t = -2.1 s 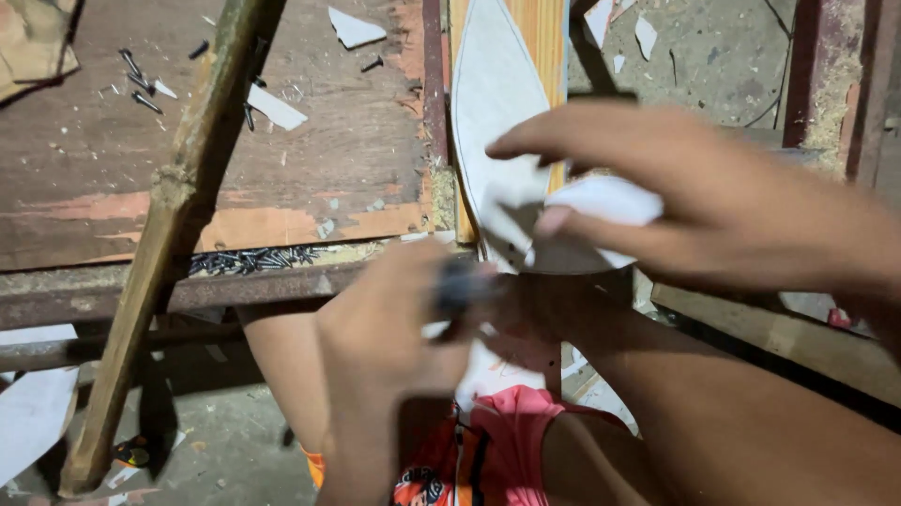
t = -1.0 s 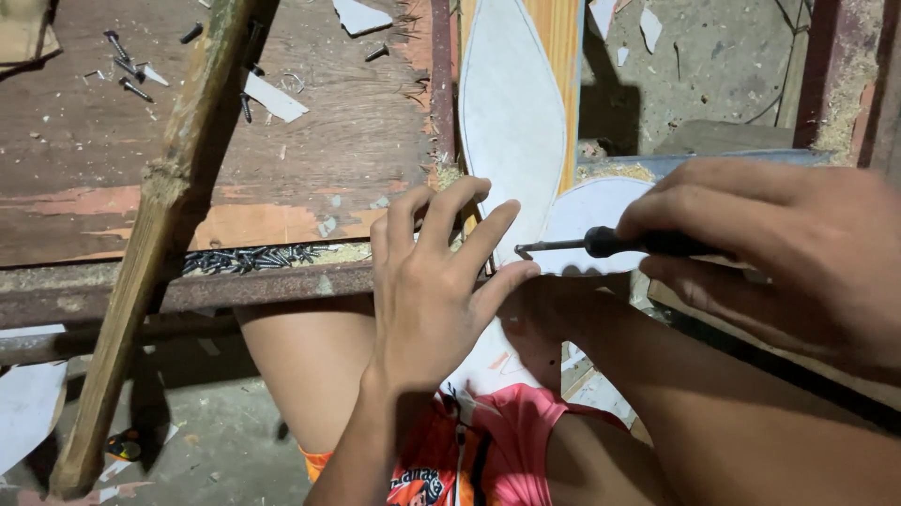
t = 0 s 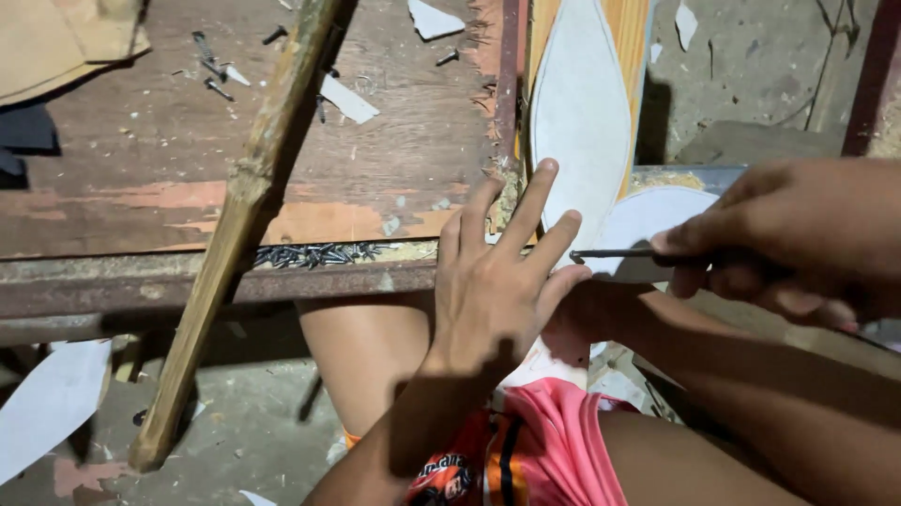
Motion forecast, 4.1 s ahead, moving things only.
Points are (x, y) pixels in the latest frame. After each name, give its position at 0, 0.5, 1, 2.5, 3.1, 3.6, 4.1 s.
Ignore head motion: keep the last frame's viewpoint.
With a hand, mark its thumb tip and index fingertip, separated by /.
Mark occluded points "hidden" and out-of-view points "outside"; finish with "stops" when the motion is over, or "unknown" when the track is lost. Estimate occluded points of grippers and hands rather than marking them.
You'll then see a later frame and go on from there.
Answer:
black-handled screwdriver: (676, 256) (641, 261) (681, 260) (693, 257) (648, 273) (686, 276) (654, 262)
right hand: (652, 239)/(688, 300) (628, 318)/(690, 269) (650, 243)/(640, 278) (656, 242)/(638, 264) (662, 301)/(657, 264) (642, 257)/(663, 302) (662, 269)/(632, 273)

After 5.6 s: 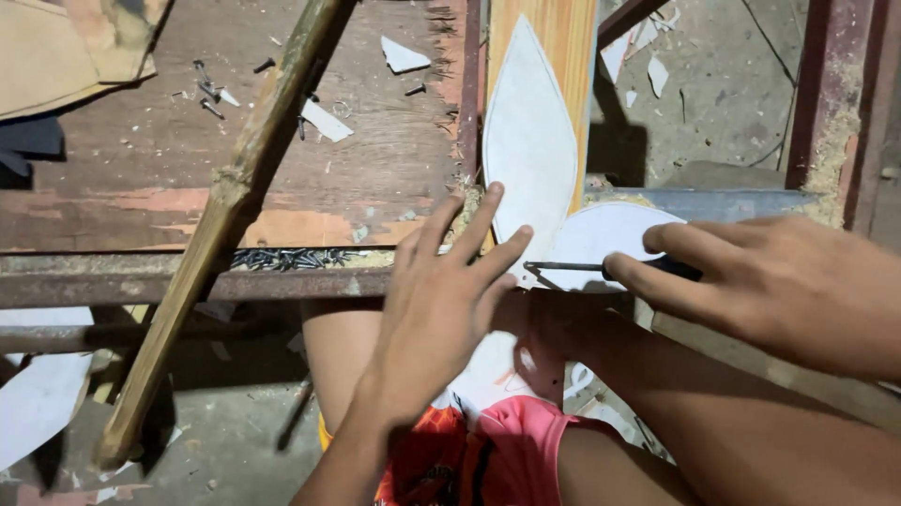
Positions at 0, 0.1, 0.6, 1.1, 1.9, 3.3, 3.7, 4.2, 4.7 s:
black-handled screwdriver: (638, 268) (635, 263) (629, 270) (625, 249) (631, 268) (620, 252) (623, 269) (612, 251) (612, 253)
left hand: (507, 280)/(529, 235) (509, 275)/(523, 234) (517, 275)/(527, 235) (519, 276)/(525, 235) (518, 275)/(525, 234) (519, 277)/(526, 228) (520, 277)/(527, 231) (512, 278)/(511, 218) (516, 281)/(509, 218)
right hand: (713, 272)/(625, 259) (718, 263)/(639, 255) (640, 281)/(616, 267) (702, 274)/(676, 216) (686, 288)/(684, 267) (661, 269)/(681, 219) (648, 246)/(696, 307) (650, 271)/(673, 227) (658, 286)/(649, 227)

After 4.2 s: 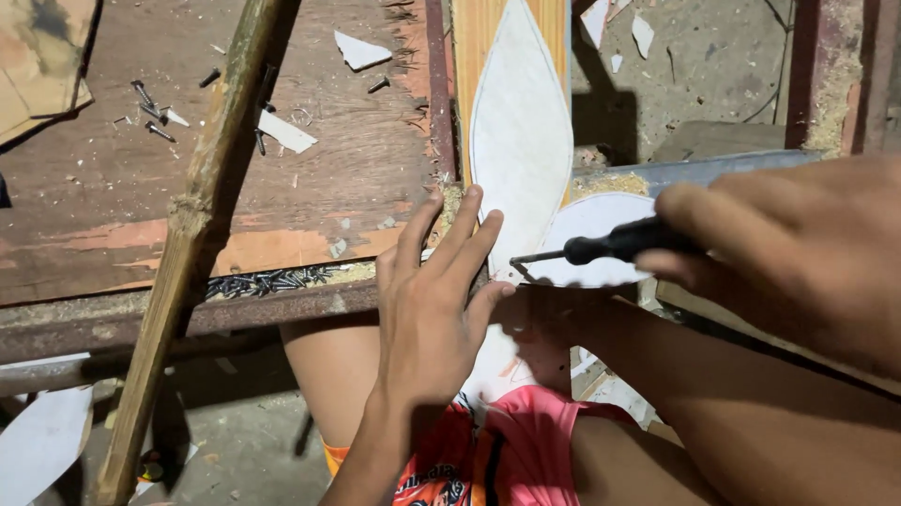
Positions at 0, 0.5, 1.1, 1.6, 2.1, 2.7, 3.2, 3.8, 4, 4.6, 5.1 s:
black-handled screwdriver: (608, 247) (608, 252) (609, 254) (598, 259) (591, 252) (587, 255) (598, 260) (591, 257) (580, 266) (611, 240) (593, 253)
right hand: (650, 268)/(673, 216) (661, 284)/(646, 221) (614, 293)/(627, 200) (609, 250)/(725, 264) (628, 281)/(645, 216) (646, 287)/(627, 220) (615, 247)/(737, 269) (612, 247)/(722, 260) (584, 274)/(697, 275) (638, 180)/(735, 227) (626, 285)/(664, 226)

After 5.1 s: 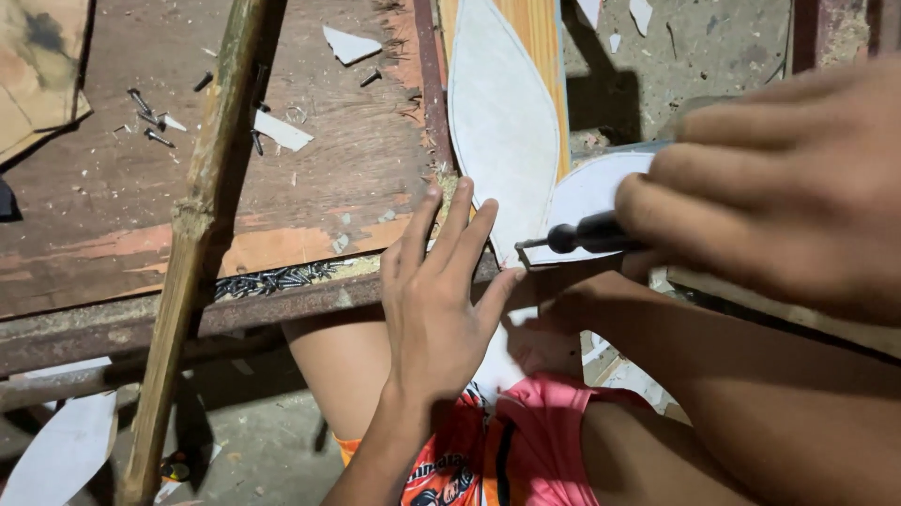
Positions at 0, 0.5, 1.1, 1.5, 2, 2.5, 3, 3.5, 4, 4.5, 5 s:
black-handled screwdriver: (588, 233) (577, 232) (598, 237) (603, 237) (586, 236) (603, 230) (591, 225) (586, 250) (580, 214) (577, 240) (571, 231)
right hand: (622, 262)/(659, 202) (595, 297)/(591, 186) (605, 237)/(710, 232) (629, 253)/(670, 206) (601, 294)/(645, 191) (606, 254)/(627, 173) (599, 215)/(719, 215) (562, 326)/(643, 221) (610, 222)/(649, 174) (562, 240)/(699, 242) (631, 259)/(604, 208)

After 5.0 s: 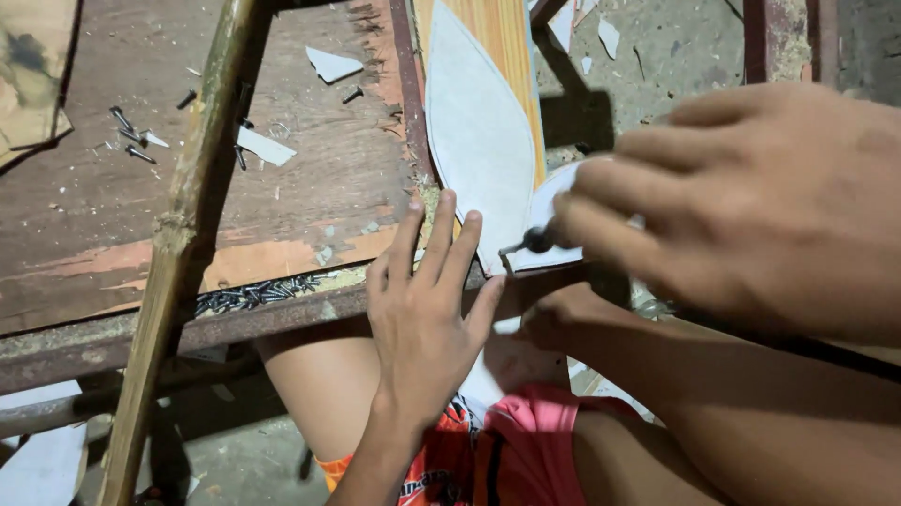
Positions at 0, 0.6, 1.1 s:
black-handled screwdriver: (549, 236) (550, 246) (574, 242)
right hand: (606, 261)/(578, 214) (561, 317)/(570, 229) (565, 251)/(653, 239)

